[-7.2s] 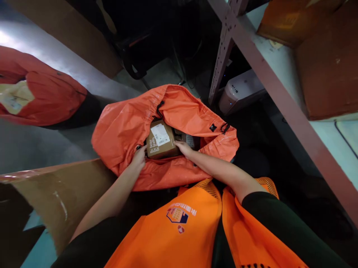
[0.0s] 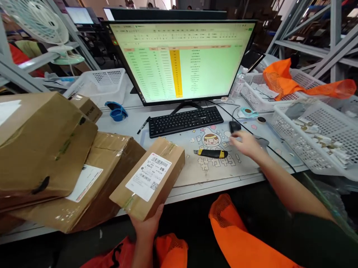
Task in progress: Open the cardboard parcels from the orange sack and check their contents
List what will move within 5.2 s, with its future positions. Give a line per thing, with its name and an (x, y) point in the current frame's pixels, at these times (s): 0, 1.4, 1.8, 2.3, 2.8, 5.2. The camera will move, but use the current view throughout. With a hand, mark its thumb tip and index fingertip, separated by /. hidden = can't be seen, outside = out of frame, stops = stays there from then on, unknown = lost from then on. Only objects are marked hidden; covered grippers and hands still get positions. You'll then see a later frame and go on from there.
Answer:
small brown Sbeauty cardboard box: (149, 177) hidden (170, 178) (190, 180) (158, 172) (185, 155)
gray handheld barcode scanner: (262, 143) (262, 143) (259, 147) (248, 179) (256, 144) (269, 157)
black and yellow utility knife: (212, 153) (212, 153) (212, 153) (212, 153) (212, 153) (232, 165)
right hand: (231, 138)/(230, 137) (205, 130)/(207, 120) (254, 154)/(262, 153) (254, 198)/(238, 182) (257, 147)/(262, 147) (230, 170)/(223, 154)

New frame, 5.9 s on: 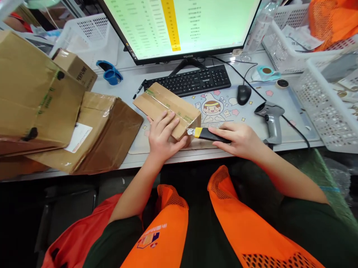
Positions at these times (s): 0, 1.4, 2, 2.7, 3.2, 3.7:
small brown Sbeauty cardboard box: (168, 112) (158, 120) (164, 121) (183, 127) (192, 128) (184, 129)
black and yellow utility knife: (208, 135) (201, 138) (243, 115) (227, 107) (233, 125) hidden
left hand: (187, 136)/(180, 121) (178, 139)/(169, 125) (159, 135)/(145, 118) (183, 147)/(181, 143) (191, 119)/(191, 104) (169, 95)/(168, 93)
right hand: (212, 142)/(205, 129) (207, 148)/(201, 135) (245, 124)/(243, 109) (225, 113)/(227, 106) (228, 108)/(227, 99) (207, 133)/(210, 127)

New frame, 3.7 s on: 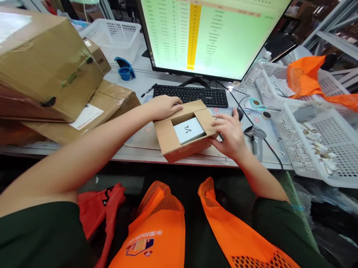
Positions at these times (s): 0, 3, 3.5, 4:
white shrink-wrapped product box: (189, 130) hidden (164, 130) (174, 124)
right hand: (206, 139)/(209, 135) outside (251, 143)/(256, 142) unknown

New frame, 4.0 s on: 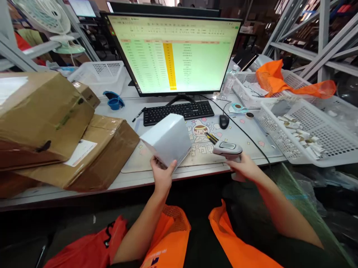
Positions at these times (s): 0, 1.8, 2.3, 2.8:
white shrink-wrapped product box: (167, 140) hidden hidden (153, 157)

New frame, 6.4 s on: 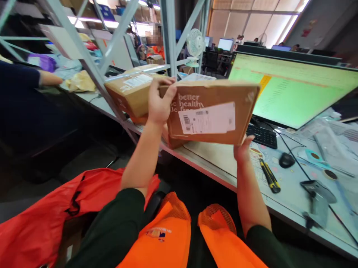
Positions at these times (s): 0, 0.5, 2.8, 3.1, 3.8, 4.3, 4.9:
larger brown Sbeauty cardboard box: (210, 112) (218, 144) hidden (207, 151) (218, 142) (219, 142) (210, 139)
black and yellow utility knife: (269, 175) (269, 175) (269, 175) (270, 169) (252, 185) (246, 174) (295, 191)
left hand: (177, 91)/(173, 87) (245, 128)/(250, 124) unknown
right hand: (249, 133)/(227, 118) (284, 187)/(288, 183) (254, 136)/(259, 134) (264, 166)/(266, 163) (249, 192)/(250, 175) (245, 179)/(242, 166) (290, 189)/(296, 180)

